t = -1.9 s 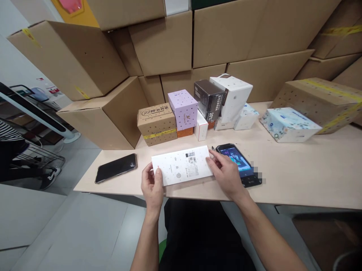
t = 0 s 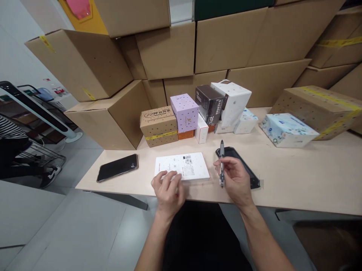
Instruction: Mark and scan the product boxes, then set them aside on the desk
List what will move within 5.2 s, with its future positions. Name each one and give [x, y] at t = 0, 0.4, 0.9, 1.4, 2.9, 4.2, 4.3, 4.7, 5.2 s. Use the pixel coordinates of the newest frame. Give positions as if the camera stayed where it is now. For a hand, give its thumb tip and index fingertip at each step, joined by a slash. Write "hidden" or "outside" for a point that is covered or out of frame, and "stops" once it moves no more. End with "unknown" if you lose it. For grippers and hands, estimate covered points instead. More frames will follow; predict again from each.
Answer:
pen: [222, 163] [226, 165] [217, 161] [208, 160] [211, 172] [208, 184] stops
black handheld scanner: [240, 165] [240, 165] [240, 165] [240, 165] [240, 165] [228, 170] [217, 170] [203, 173] [200, 174]
left hand: [178, 181]/[182, 176] [198, 180]/[198, 171] [198, 180]/[197, 172] [197, 179]/[196, 172] [194, 179]/[195, 174] [198, 185]/[202, 175] [198, 185]/[198, 170] [195, 184]/[189, 165] [194, 184]/[188, 166]
right hand: [218, 167]/[220, 160] [222, 163]/[220, 163] [207, 163]/[204, 162] [202, 163]/[200, 166] [220, 174]/[208, 161] [224, 180]/[244, 160] [215, 183]/[236, 162] [203, 185]/[220, 166] [202, 186]/[217, 167]

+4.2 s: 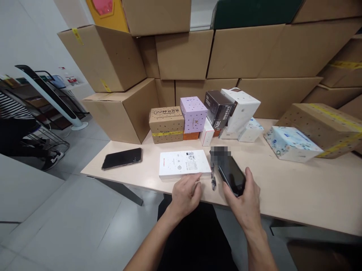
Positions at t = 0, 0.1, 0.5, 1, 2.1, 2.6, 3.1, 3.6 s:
black handheld scanner: [230, 172] [220, 171] [206, 172] [203, 172] [203, 173] [204, 173] [230, 168] [233, 170]
left hand: [198, 184]/[203, 175] [199, 184]/[200, 169] [196, 182]/[192, 163] [194, 182]/[191, 164] [193, 182]/[190, 165] [193, 181]/[190, 165] [192, 182]/[194, 169] [192, 182]/[196, 175]
right hand: [224, 182]/[246, 166] [215, 184]/[238, 166] [203, 185]/[222, 168] [202, 185]/[220, 169] [202, 186]/[219, 169] [203, 186]/[220, 169] [223, 179]/[247, 164] [226, 178]/[244, 166]

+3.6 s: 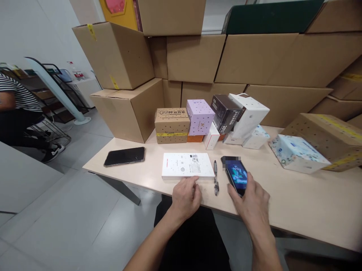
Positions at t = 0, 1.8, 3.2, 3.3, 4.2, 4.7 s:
white power bank box: [187, 166] [310, 135] [311, 144] stops
blue and white floral tissue pack: [257, 137] [257, 137] hidden hidden [193, 162] [194, 162]
left hand: [195, 186]/[200, 178] [195, 186]/[200, 188] [195, 187]/[200, 187] [192, 183]/[195, 180] [172, 164]/[175, 156] [172, 163]/[174, 161]
right hand: [229, 184]/[248, 173] [310, 147]/[329, 144] unknown

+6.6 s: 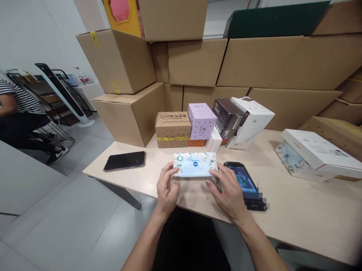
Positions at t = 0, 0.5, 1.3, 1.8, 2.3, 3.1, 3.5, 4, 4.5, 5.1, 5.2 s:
pen: [218, 185] [218, 185] [218, 185] [218, 185] [218, 185] [218, 174] [221, 184] stops
black handheld scanner: [246, 185] [246, 185] [246, 185] [246, 185] [246, 185] [246, 185] [240, 183] [238, 183] [207, 184] [234, 180] [237, 182]
blue and white floral tissue pack: [195, 165] [194, 169] [194, 169] [193, 168] [194, 169] [194, 169] [195, 169] [196, 169] [185, 169] [195, 170] [195, 171]
left hand: [176, 180]/[178, 170] [170, 173]/[173, 183] [172, 172]/[179, 168] [177, 173]/[179, 168] [177, 173]/[179, 168] [177, 173]/[179, 168] [178, 173]/[180, 167] [179, 176]/[181, 166] [186, 185]/[191, 172] [186, 183]/[188, 171] [186, 184]/[188, 171]
right hand: [208, 180]/[209, 172] [215, 177]/[211, 180] [207, 181]/[205, 171] [231, 176]/[228, 168] [236, 179]/[237, 172] [219, 188]/[218, 183] [231, 193]/[255, 180] [233, 193]/[252, 179] [204, 196]/[223, 179] [227, 188]/[246, 177] [232, 189]/[250, 178]

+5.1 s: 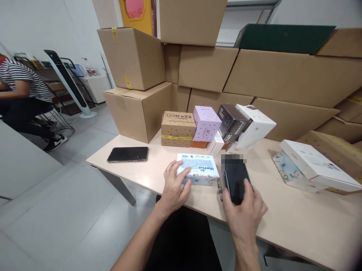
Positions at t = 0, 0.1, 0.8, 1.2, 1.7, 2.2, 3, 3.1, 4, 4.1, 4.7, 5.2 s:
pen: [220, 189] [220, 189] [218, 184] [238, 167] [235, 164] [233, 163] [230, 159] [236, 163] [219, 188] stops
black handheld scanner: [235, 178] [237, 181] [246, 190] [246, 190] [246, 190] [246, 190] [246, 190] [246, 190] [234, 185] [234, 185] [228, 186] [220, 184]
left hand: [187, 180]/[191, 169] [187, 180]/[191, 169] [187, 180]/[191, 169] [187, 179]/[191, 170] [208, 182]/[211, 168] [209, 183]/[209, 171] [207, 181]/[208, 171] [207, 181]/[208, 171] [206, 196]/[213, 189] [209, 197]/[216, 190] [214, 198]/[211, 173] [208, 193]/[203, 171]
right hand: [225, 189]/[245, 180] [230, 190]/[248, 181] [216, 184]/[219, 187] [238, 172]/[235, 162] [221, 156]/[222, 157] [215, 158]/[214, 161] [213, 156]/[212, 162] [218, 157]/[216, 160] [227, 194]/[246, 181] [227, 195]/[246, 183] [219, 201]/[245, 187] [211, 199]/[236, 186]

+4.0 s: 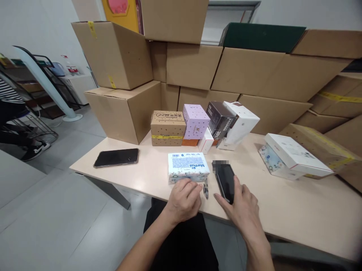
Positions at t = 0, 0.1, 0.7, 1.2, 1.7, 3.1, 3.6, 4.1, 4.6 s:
black handheld scanner: [225, 181] [224, 180] [217, 183] [210, 181] [208, 179] [227, 179] [225, 178] [231, 180] [231, 180]
blue and white floral tissue pack: [188, 167] [188, 167] [188, 167] [188, 167] [188, 167] [188, 167] [188, 170] [243, 173] [250, 167]
left hand: [198, 194]/[204, 187] [201, 195]/[207, 187] [206, 195]/[201, 171] [200, 191]/[195, 169] [199, 190]/[192, 167] [178, 178]/[177, 167] [169, 175]/[173, 170] [184, 179]/[185, 166] [186, 178]/[190, 172]
right hand: [218, 189]/[236, 176] [218, 191]/[235, 178] [210, 198]/[234, 182] [203, 197]/[226, 182] [200, 194]/[223, 179] [222, 186]/[239, 176] [210, 189]/[222, 166] [248, 191]/[258, 175] unknown

